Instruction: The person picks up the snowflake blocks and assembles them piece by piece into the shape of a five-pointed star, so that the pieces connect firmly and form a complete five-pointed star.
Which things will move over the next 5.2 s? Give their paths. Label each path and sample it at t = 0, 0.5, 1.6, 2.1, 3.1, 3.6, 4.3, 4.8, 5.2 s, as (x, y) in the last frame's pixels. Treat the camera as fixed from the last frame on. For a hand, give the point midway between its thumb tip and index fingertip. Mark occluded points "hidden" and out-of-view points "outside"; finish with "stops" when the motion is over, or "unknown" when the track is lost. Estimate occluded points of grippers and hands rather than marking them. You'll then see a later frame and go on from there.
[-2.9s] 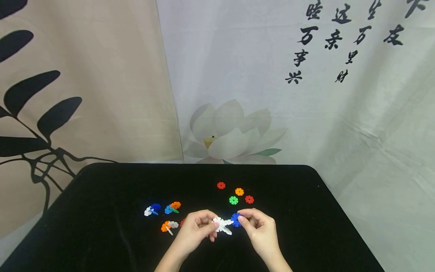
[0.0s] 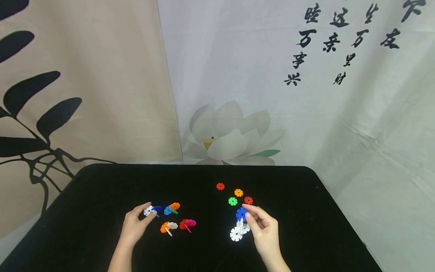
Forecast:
white snowflake block cluster: (239, 230) (238, 232) (234, 237) (231, 241) (231, 244) (233, 243) (227, 237) (221, 231) (219, 234)
blue snowflake block: (242, 215) (240, 216) (233, 219) (229, 223) (228, 226) (230, 226) (224, 224) (219, 221) (217, 221)
white and blue snowflake block cluster: (152, 211) (152, 208) (199, 204) (213, 211) (217, 215) (218, 215) (213, 213) (207, 211) (207, 210)
left hand: (149, 207) (150, 204) (196, 201) (210, 208) (216, 211) (217, 212) (210, 208) (206, 206) (206, 206)
right hand: (241, 210) (239, 211) (233, 214) (228, 217) (226, 221) (227, 221) (226, 219) (244, 198) (246, 197)

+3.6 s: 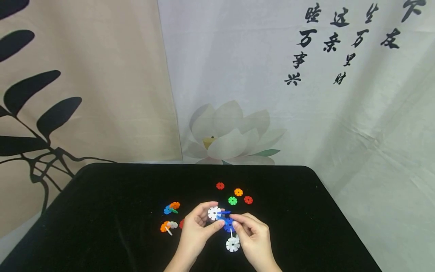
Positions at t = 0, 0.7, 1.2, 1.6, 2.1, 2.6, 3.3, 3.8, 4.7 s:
white snowflake block cluster: (233, 243) (227, 236) (221, 230) (219, 233) (219, 232) (221, 232) (220, 232) (222, 234) (222, 236)
blue snowflake block: (230, 225) (224, 223) (219, 220) (218, 220) (217, 220) (218, 220) (218, 221) (220, 223) (222, 226)
white and blue snowflake block cluster: (219, 214) (213, 212) (208, 209) (207, 209) (207, 209) (209, 208) (209, 209) (211, 210) (214, 213)
red snowflake block: (248, 200) (248, 200) (248, 200) (247, 200) (248, 200) (250, 199) (246, 200) (236, 210) (232, 214)
left hand: (217, 211) (210, 207) (207, 205) (206, 206) (205, 204) (207, 204) (207, 205) (210, 207) (215, 210)
right hand: (227, 220) (226, 219) (244, 198) (245, 196) (243, 200) (246, 198) (243, 198) (234, 208) (229, 212)

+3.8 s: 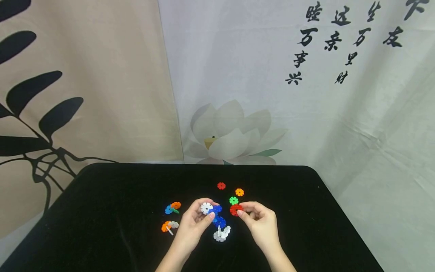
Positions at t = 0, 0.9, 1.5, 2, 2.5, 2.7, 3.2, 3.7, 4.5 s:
white snowflake block cluster: (222, 234) (222, 236) (222, 235) (224, 233) (220, 230) (222, 232) (227, 234) (226, 234) (256, 220)
white and blue snowflake block cluster: (211, 210) (215, 213) (215, 213) (215, 213) (212, 211) (215, 213) (217, 215) (215, 212) (231, 221)
left hand: (210, 207) (215, 210) (216, 211) (215, 211) (212, 208) (215, 210) (217, 213) (215, 208) (202, 205)
right hand: (234, 208) (229, 212) (229, 213) (229, 213) (229, 213) (228, 214) (228, 214) (226, 211) (238, 206)

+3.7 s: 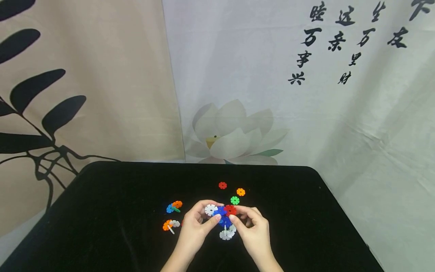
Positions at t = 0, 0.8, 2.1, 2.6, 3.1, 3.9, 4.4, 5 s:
white snowflake block cluster: (227, 233) (258, 220) (263, 218) (262, 219) (259, 220) hidden hidden hidden
blue snowflake block: (226, 222) hidden (248, 220) (247, 220) (247, 221) (248, 223) hidden hidden
white and blue snowflake block cluster: (216, 212) (233, 221) (238, 221) (237, 222) (235, 225) (231, 232) (225, 238) (225, 240)
red snowflake block: (230, 211) (240, 209) (245, 208) (244, 208) (240, 210) (233, 216) (225, 222) (225, 224)
orange and white snowflake block cluster: (171, 225) (171, 225) (172, 226) (170, 222) (175, 208) (197, 206) (206, 209) (211, 211)
left hand: (216, 208) (204, 205) (173, 223) (171, 218) (175, 204) (196, 202) (206, 204) (211, 207)
right hand: (228, 211) (239, 206) (244, 205) (243, 205) (239, 207) (231, 212) (224, 219) (221, 221)

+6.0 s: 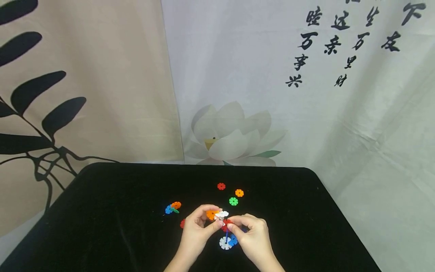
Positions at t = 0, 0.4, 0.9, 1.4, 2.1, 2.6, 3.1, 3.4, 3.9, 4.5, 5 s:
white snowflake block cluster: hidden hidden hidden (239, 227) (236, 225) (237, 229) (240, 232) (241, 235) (244, 240) stops
blue snowflake block: hidden hidden hidden (226, 225) (224, 224) (225, 226) (228, 229) (230, 232) (234, 236) (235, 236) (237, 236)
white and blue snowflake block cluster: (229, 241) (226, 240) (222, 238) (213, 233) (210, 231) (212, 234) (215, 238) (216, 240) (221, 243) stops
red snowflake block: (227, 226) (225, 224) (220, 223) (212, 218) (210, 217) (212, 220) (214, 222) (216, 224) (221, 227) (222, 228) (224, 230)
orange and white snowflake block cluster: (217, 215) (216, 212) (212, 210) (203, 205) (201, 204) (204, 206) (207, 208) (210, 210) (213, 213) (214, 216) (214, 217)
orange snowflake block: (239, 193) (239, 193) (239, 193) (239, 193) (239, 193) (239, 193) (233, 206) (230, 211) (231, 213) stops
left hand: (217, 213) (215, 207) (213, 208) (204, 204) (202, 203) (204, 205) (207, 207) (210, 209) (213, 212) (215, 215) (216, 216)
right hand: (223, 222) (221, 220) (222, 217) (238, 192) (237, 193) (237, 193) (232, 206) (228, 211) (228, 212) (229, 214) (230, 215)

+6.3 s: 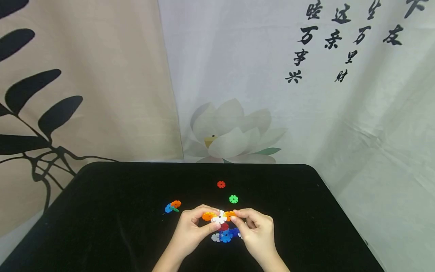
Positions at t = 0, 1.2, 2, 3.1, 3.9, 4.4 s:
white snowflake block cluster: (240, 235) (261, 206) (265, 199) (266, 200) (263, 200) (262, 201)
blue snowflake block: (235, 233) (250, 220) (257, 218) (256, 219) stops
white and blue snowflake block cluster: (222, 236) (243, 234) hidden hidden hidden hidden
red snowflake block: (224, 227) (236, 224) (241, 217) (242, 219) (241, 222) (240, 225)
orange and white snowflake block cluster: (214, 218) (223, 222) (231, 220) (230, 220) (228, 222) (228, 224)
orange snowflake block: (230, 216) (233, 211) (237, 207) (237, 207) (234, 209) (233, 210)
blue, orange and green snowflake block cluster: (173, 206) (173, 206) hidden (172, 208) (174, 209) (191, 199)
left hand: (217, 217) (223, 220) (199, 204) (172, 204) (171, 207) (186, 198)
right hand: (229, 216) (232, 210) (235, 205) (235, 205) (233, 206) (231, 208)

